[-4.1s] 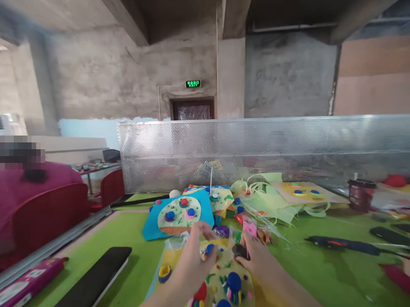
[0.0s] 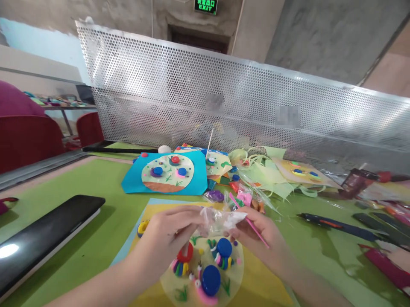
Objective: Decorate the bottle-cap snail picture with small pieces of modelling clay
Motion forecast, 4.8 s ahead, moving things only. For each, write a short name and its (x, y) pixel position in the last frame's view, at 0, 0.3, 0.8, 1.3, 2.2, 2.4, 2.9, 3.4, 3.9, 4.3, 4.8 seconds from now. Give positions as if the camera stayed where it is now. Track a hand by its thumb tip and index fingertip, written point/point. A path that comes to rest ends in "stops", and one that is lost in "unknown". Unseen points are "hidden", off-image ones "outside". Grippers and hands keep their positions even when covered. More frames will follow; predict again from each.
pink plastic sculpting tool: (255, 229) (256, 236) (254, 234) (251, 234) (254, 234) (258, 232) (258, 210) (256, 207) (251, 204) (249, 204) (259, 211)
clear bag of white clay: (221, 221) (221, 221) (221, 223) (219, 230) (219, 241) (223, 239) (232, 208) (233, 204) (225, 193) (223, 195) (229, 224)
left hand: (197, 222)/(205, 233) (199, 225)/(201, 240) (201, 226)/(204, 245) (209, 239)/(216, 251) (220, 255)/(218, 262) (218, 254)/(233, 252) (206, 224)/(196, 222) (200, 214)/(198, 210) (206, 215)/(202, 213) (205, 213)/(200, 213) (208, 223)/(204, 223)
right hand: (228, 228)/(228, 227) (229, 228)/(227, 235) (231, 220)/(230, 236) (228, 227)/(231, 240) (224, 235)/(225, 244) (227, 226)/(228, 235) (236, 204)/(231, 204) (236, 202)/(231, 198) (228, 197)/(222, 191) (227, 198)/(221, 192) (237, 215)/(230, 202)

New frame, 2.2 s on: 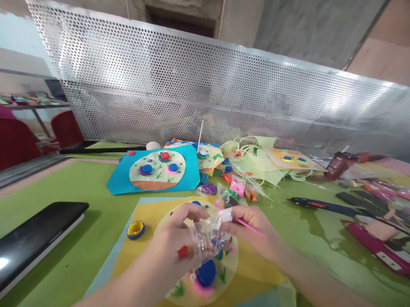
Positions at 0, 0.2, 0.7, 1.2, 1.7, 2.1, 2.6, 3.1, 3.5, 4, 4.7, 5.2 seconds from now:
pink plastic sculpting tool: (245, 224) (249, 222) (250, 200) (248, 197) (242, 195) (241, 195) (250, 201) (227, 191) (231, 203) (230, 204) (227, 212) (244, 197)
clear bag of white clay: (211, 235) (215, 233) (235, 202) (241, 198) (219, 191) (215, 194) (233, 239) (211, 217) (206, 231) (210, 224) (216, 225) (229, 208)
left hand: (212, 249)/(212, 256) (210, 248)/(225, 244) (197, 220)/(186, 219) (191, 210)/(190, 206) (197, 210)/(193, 208) (195, 209)/(192, 208) (199, 218)/(196, 219) (191, 208)/(188, 209) (194, 211)/(193, 211) (196, 212)/(196, 217) (197, 216)/(200, 219) (195, 209)/(196, 190)
right hand: (215, 229)/(218, 237) (218, 219)/(220, 228) (228, 196)/(223, 197) (228, 193)/(223, 190) (219, 189)/(213, 185) (218, 191)/(212, 185) (228, 207)/(221, 195) (208, 196)/(205, 192) (211, 208)/(207, 201) (210, 208)/(206, 201) (208, 213)/(207, 215) (220, 196)/(218, 191)

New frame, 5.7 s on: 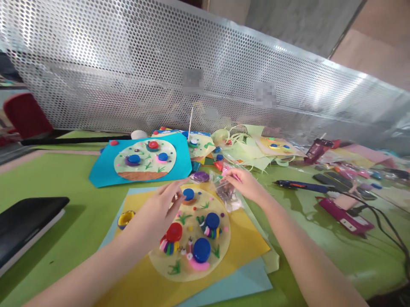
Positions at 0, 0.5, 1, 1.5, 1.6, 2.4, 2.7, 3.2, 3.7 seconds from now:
pink plastic sculpting tool: (231, 174) (240, 168) (215, 202) (219, 205) (219, 207) (233, 176) (239, 182) (233, 205) (232, 213)
left hand: (182, 195)/(188, 182) (188, 201)/(188, 193) (195, 204)/(180, 178) (199, 203)/(187, 185) (198, 202)/(186, 185) (185, 188)/(183, 181) (187, 192)/(186, 184) (171, 205)/(170, 210) (159, 217)/(157, 220)
right hand: (221, 178)/(218, 174) (223, 172)/(222, 166) (199, 212)/(193, 209) (202, 212)/(197, 212) (202, 212)/(196, 211) (217, 176)/(215, 172) (223, 183)/(220, 176) (217, 211)/(215, 203) (219, 220)/(218, 217)

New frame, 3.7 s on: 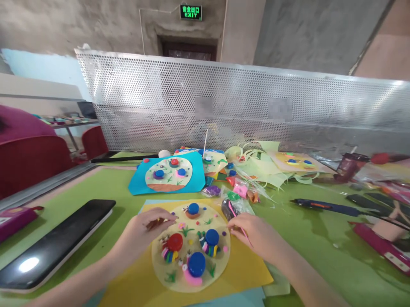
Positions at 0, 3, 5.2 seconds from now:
pink plastic sculpting tool: (240, 225) hidden (246, 232)
left hand: (176, 219)/(175, 222) (184, 209)/(184, 197) (191, 222)/(194, 213)

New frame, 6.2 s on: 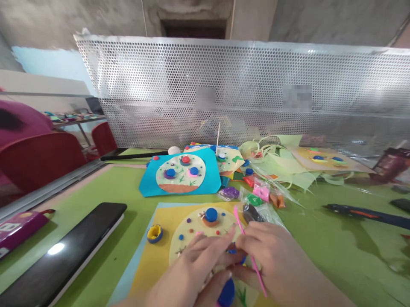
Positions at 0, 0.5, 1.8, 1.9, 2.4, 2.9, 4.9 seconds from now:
pink plastic sculpting tool: (250, 250) (244, 246) (248, 236) (239, 245) (245, 238) (232, 245) hidden
left hand: (224, 269)/(241, 234) (231, 286)/(240, 237) (216, 277)/(226, 230) (224, 290)/(236, 239) (217, 274)/(221, 221) (232, 291)/(243, 242) (219, 241)/(228, 220)
right hand: (231, 265)/(239, 261) (228, 259)/(236, 252) (223, 263)/(227, 241) (222, 274)/(227, 255) (227, 270)/(230, 245) (218, 275)/(227, 264) unknown

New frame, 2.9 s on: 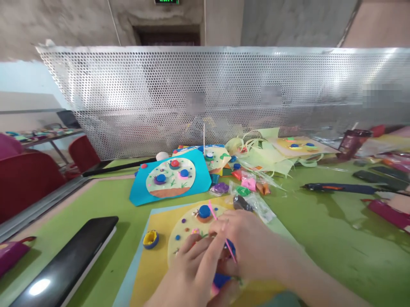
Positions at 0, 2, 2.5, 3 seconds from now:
left hand: (225, 272)/(228, 226) (213, 234)/(219, 213) (213, 236)/(220, 214) (214, 247)/(219, 217)

